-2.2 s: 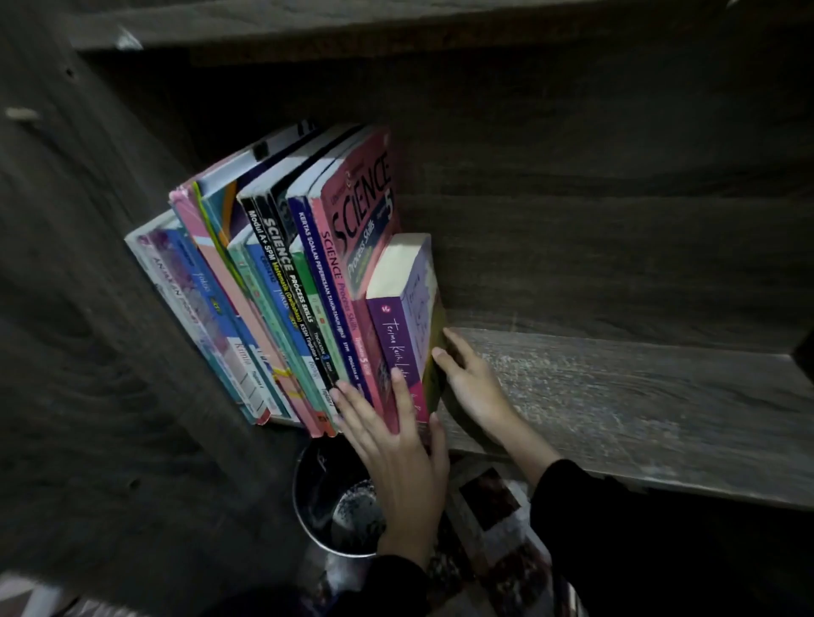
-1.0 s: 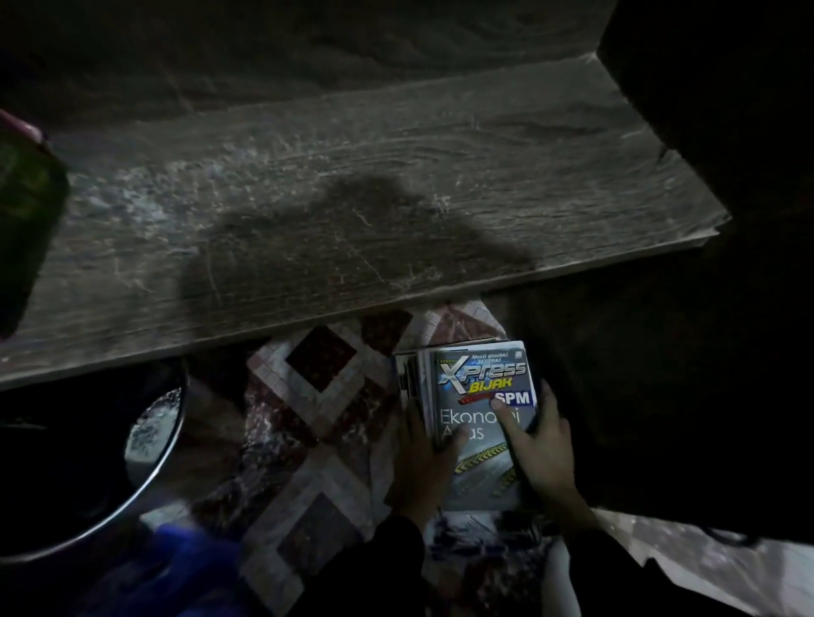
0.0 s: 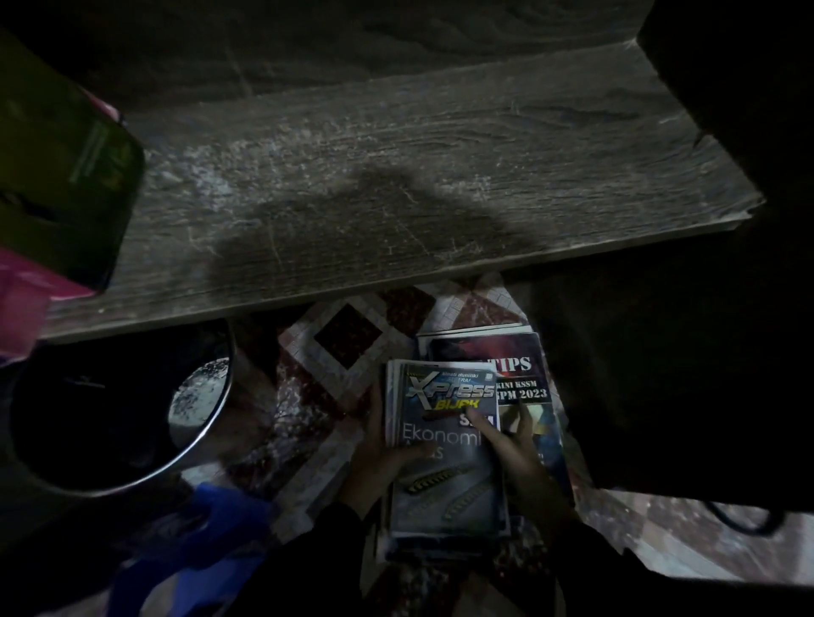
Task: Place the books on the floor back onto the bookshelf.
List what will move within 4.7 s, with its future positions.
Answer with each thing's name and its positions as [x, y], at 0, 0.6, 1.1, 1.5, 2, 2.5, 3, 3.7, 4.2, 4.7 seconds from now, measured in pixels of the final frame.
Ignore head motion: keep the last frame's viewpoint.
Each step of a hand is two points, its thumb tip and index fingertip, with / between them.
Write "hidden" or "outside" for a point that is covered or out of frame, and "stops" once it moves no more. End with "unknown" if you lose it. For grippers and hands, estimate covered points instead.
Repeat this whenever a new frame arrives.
book stack with grey Xpress Ekonomi cover: [445, 448] [426, 459] [359, 294] [142, 41] [135, 80] [117, 90] [127, 121] stops
book stack with black Hot Tips cover: [509, 388] [509, 388] [509, 388] [509, 388] [509, 388] [509, 388] [509, 388] [492, 420] [492, 424] [481, 456]
left hand: [442, 451]/[398, 384] [403, 472]/[372, 383] unknown
right hand: [460, 412]/[492, 394] [430, 460]/[480, 385] unknown

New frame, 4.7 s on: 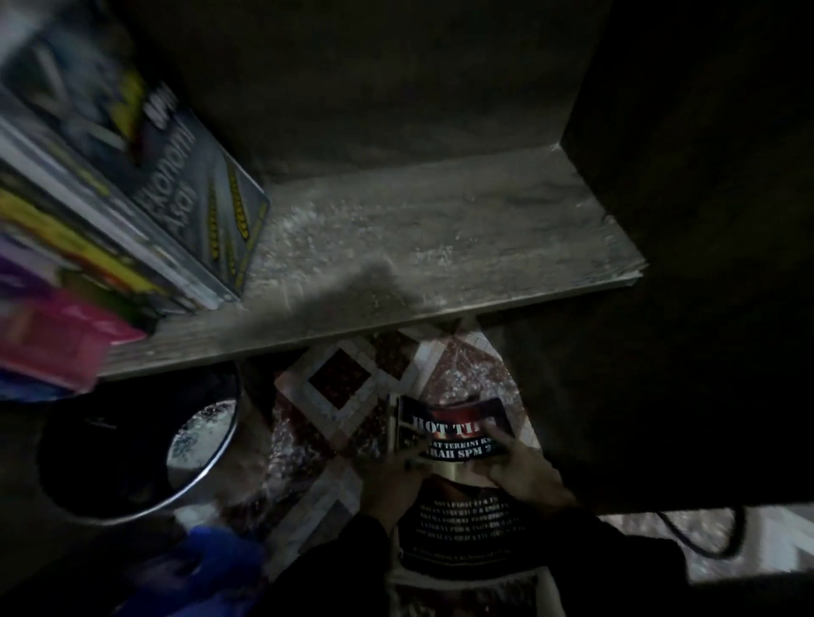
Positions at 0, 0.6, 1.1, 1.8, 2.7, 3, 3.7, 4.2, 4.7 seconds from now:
book stack with black Hot Tips cover: [460, 481] outside outside [107, 108] [157, 162] stops
book stack with blue Bahasa cover: hidden hidden hidden hidden [435, 481] [435, 481] [445, 482] [451, 483] outside
left hand: [431, 474]/[433, 433] [321, 495]/[333, 399] [178, 182]/outside [206, 236]/outside [280, 319]/[270, 263] [413, 433]/[420, 402] unknown
right hand: [461, 465]/[476, 418] [424, 551]/[413, 412] [336, 145]/outside [259, 181]/[286, 158] [341, 235]/[300, 222] [487, 419]/[474, 410] unknown

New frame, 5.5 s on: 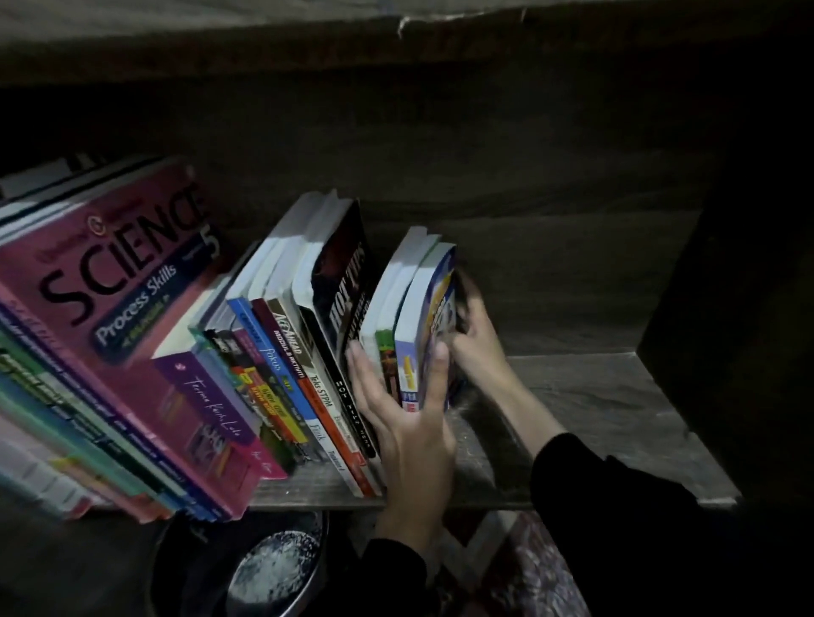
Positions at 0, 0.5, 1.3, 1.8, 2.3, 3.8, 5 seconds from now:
book stack with blue Bahasa cover: [413, 324] [388, 329] [360, 352] stops
left hand: [415, 390]/[432, 332] [440, 417]/[392, 371] [222, 462]/[229, 435] outside outside outside [66, 373]/[93, 298]
right hand: [431, 332]/[451, 270] [422, 348]/[432, 329] [324, 437]/[300, 411] outside outside [23, 362]/outside [188, 298]/[208, 215]

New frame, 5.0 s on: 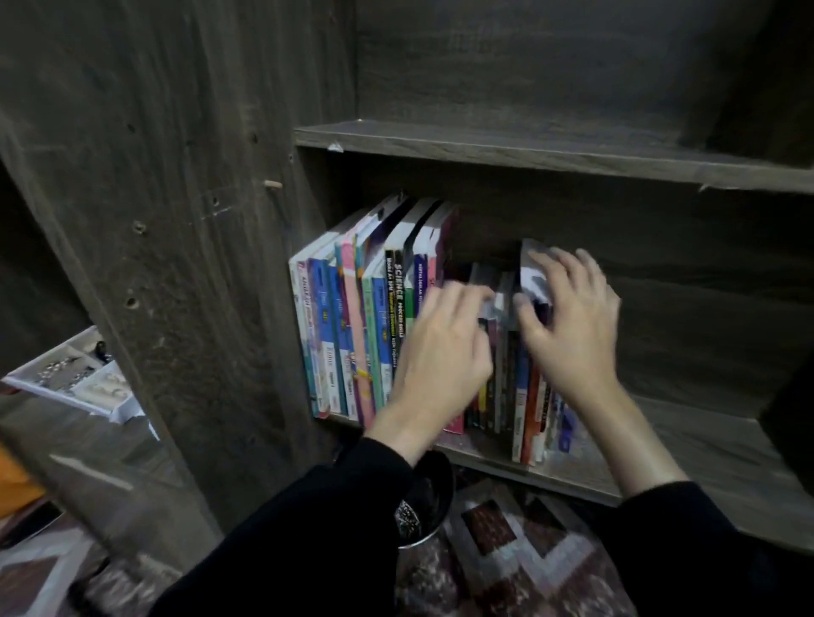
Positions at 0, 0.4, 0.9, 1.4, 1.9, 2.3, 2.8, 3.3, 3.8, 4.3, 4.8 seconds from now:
book stack with blue Bahasa cover: [563, 426] [563, 426] [563, 426] [563, 426] [563, 426] [563, 426] [563, 426] [563, 426] [556, 321] [546, 369] [546, 369]
small books with red, yellow and black spines: hidden hidden hidden [489, 335] [496, 450] [682, 490] [635, 358] [594, 362] [572, 355] [572, 381] [572, 381]
left hand: [472, 320]/[484, 286] [495, 360]/[491, 291] [485, 407]/[484, 336] [498, 353]/[484, 302] [490, 374]/[486, 326] [666, 381]/[670, 349] [653, 347]/[646, 301] [604, 383]/[581, 317] [585, 384]/[585, 334] [468, 345]/[472, 281] [489, 353]/[487, 300]
right hand: [523, 296]/[531, 253] [522, 322]/[529, 275] [520, 322]/[528, 273] [520, 322]/[530, 273] [521, 319]/[525, 274] [609, 608]/[639, 443] [576, 426]/[637, 365] [563, 428]/[596, 363] [538, 424]/[573, 364] [508, 311]/[520, 254] [511, 348]/[495, 283]

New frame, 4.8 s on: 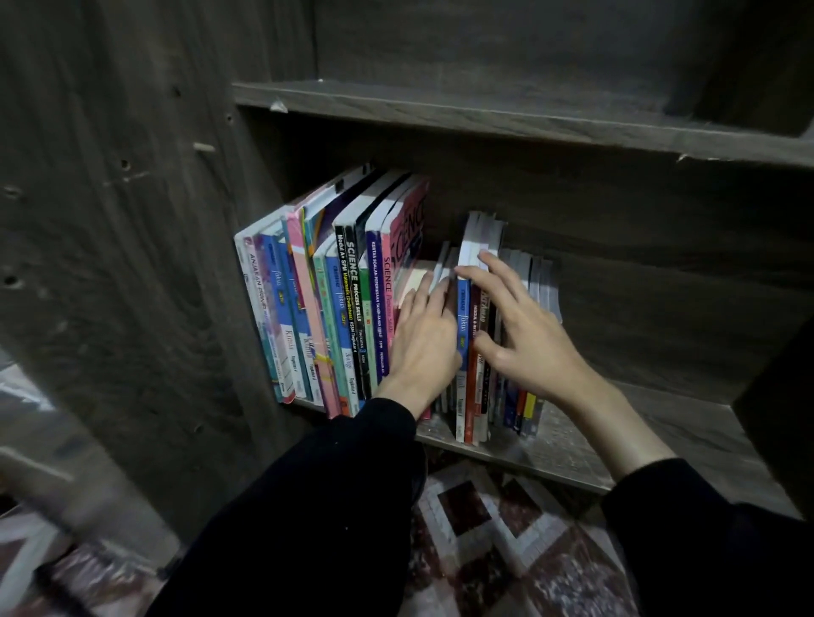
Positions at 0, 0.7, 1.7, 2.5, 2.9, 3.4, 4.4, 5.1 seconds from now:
thin white books with cartoon deer cover: [443, 305] [436, 322] [435, 344] [432, 407] [480, 481] [619, 338] [547, 339] [543, 345]
left hand: [456, 337]/[455, 282] [444, 359]/[438, 336] [442, 365]/[426, 293] [431, 366]/[434, 297] [461, 380]/[449, 248] [632, 341]/[654, 281] [553, 375]/[520, 316] [417, 354]/[411, 278]
right hand: [475, 333]/[458, 263] [480, 337]/[457, 265] [477, 340]/[454, 267] [477, 337]/[454, 260] [490, 445]/[530, 311] [611, 388]/[621, 364] [559, 371]/[556, 366] [450, 334]/[434, 252]

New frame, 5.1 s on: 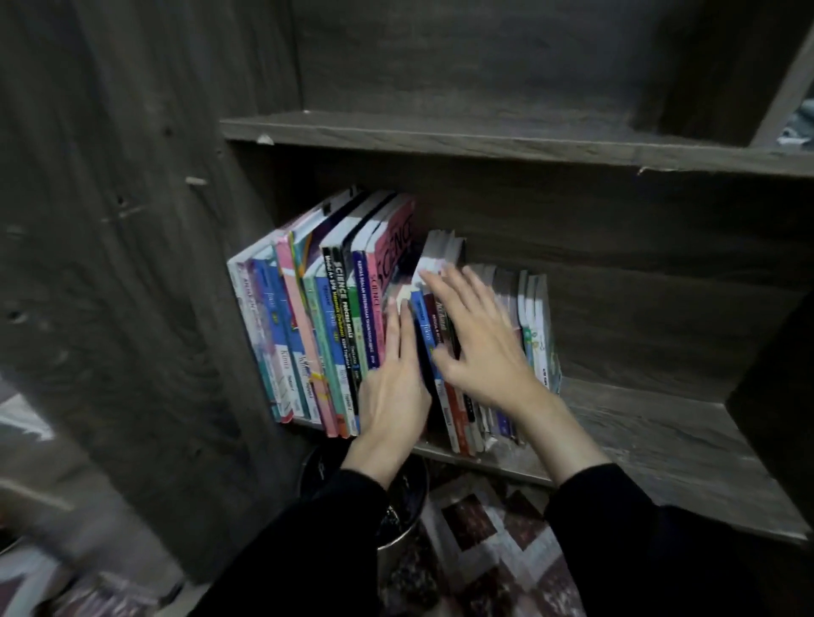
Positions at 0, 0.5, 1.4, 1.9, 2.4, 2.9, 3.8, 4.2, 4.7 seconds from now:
thick purple novel: [399, 305] [398, 324] [395, 366] [388, 372] [357, 378] [379, 390] [576, 340] [549, 369] [521, 362]
book stack with black Hot Tips cover: [441, 343] [445, 348] [442, 347] [445, 337] [428, 323] [419, 278] [431, 335] stops
left hand: [409, 368]/[399, 294] [409, 384]/[404, 317] [420, 370]/[374, 344] [409, 378]/[376, 363] [391, 381]/[350, 358] [386, 382]/[356, 347] [596, 326]/[575, 315] [511, 393]/[460, 366] [446, 400]/[395, 380]
right hand: [439, 347]/[419, 268] [451, 356]/[418, 283] [402, 313]/[424, 285] [421, 285]/[430, 274] [408, 273]/[418, 267] [467, 274]/[429, 262] [593, 359]/[566, 356] [565, 360]/[554, 355] [533, 360]/[517, 361]

